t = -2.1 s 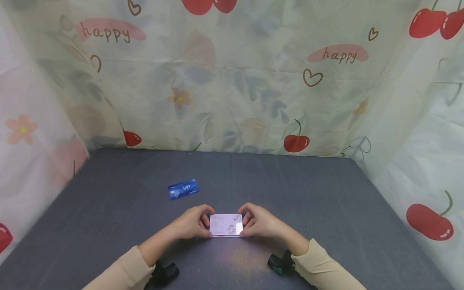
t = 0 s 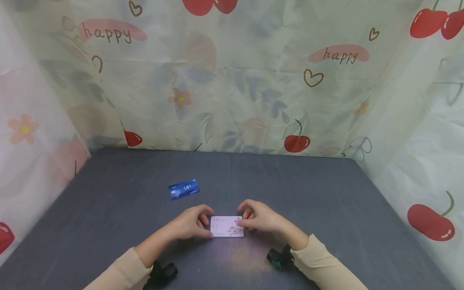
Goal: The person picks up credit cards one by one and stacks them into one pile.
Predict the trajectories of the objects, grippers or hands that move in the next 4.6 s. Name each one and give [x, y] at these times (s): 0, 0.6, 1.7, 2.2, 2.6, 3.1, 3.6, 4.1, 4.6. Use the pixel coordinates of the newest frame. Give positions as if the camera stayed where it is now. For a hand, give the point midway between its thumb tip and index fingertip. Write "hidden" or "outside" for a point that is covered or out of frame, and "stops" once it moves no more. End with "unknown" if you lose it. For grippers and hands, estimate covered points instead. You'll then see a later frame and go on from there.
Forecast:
left hand: [213, 221] [203, 214] [175, 196] [173, 194] [173, 193] stops
right hand: [238, 215] [227, 204] [208, 188] [200, 186] stops

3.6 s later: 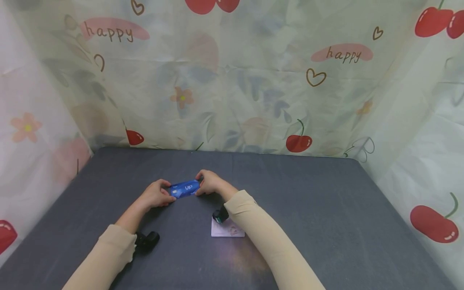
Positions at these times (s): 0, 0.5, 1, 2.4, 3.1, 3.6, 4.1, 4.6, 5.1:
blue VIP card: [185, 188] [186, 188] [186, 188] [193, 182] [196, 182] [199, 183] [203, 185] [208, 188] [212, 189]
left hand: [175, 190] [175, 191] [176, 189] [183, 180] [185, 180] [188, 181] [192, 183] [196, 186] [199, 187]
right hand: [198, 185] [198, 186] [200, 184] [206, 180] [210, 179] [213, 180] [217, 182] [222, 185] [226, 186]

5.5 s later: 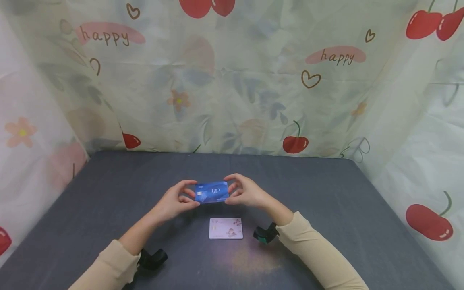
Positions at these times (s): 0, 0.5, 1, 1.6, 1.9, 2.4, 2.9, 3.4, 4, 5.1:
blue VIP card: [212, 192] [216, 194] [219, 195] [222, 200] [222, 201] [222, 203] [223, 204] [224, 208] [225, 212] [225, 217]
left hand: [199, 191] [203, 192] [206, 194] [208, 198] [208, 200] [209, 201] [210, 203] [211, 206] [211, 210] [211, 214]
right hand: [225, 189] [229, 191] [232, 193] [235, 198] [236, 199] [236, 201] [236, 202] [237, 205] [237, 209] [238, 214]

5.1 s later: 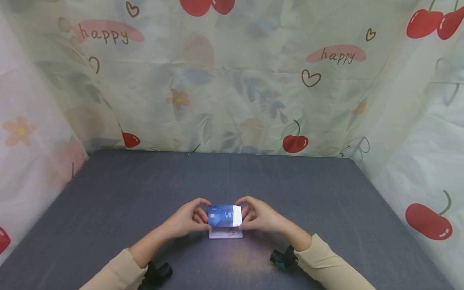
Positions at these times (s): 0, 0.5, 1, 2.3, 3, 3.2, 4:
blue VIP card: [225, 216] [226, 217] [225, 220] [225, 225] [226, 226] [226, 227] hidden
left hand: [211, 213] [212, 215] [212, 217] [212, 222] stops
right hand: [238, 213] [238, 215] [238, 217] [238, 223] stops

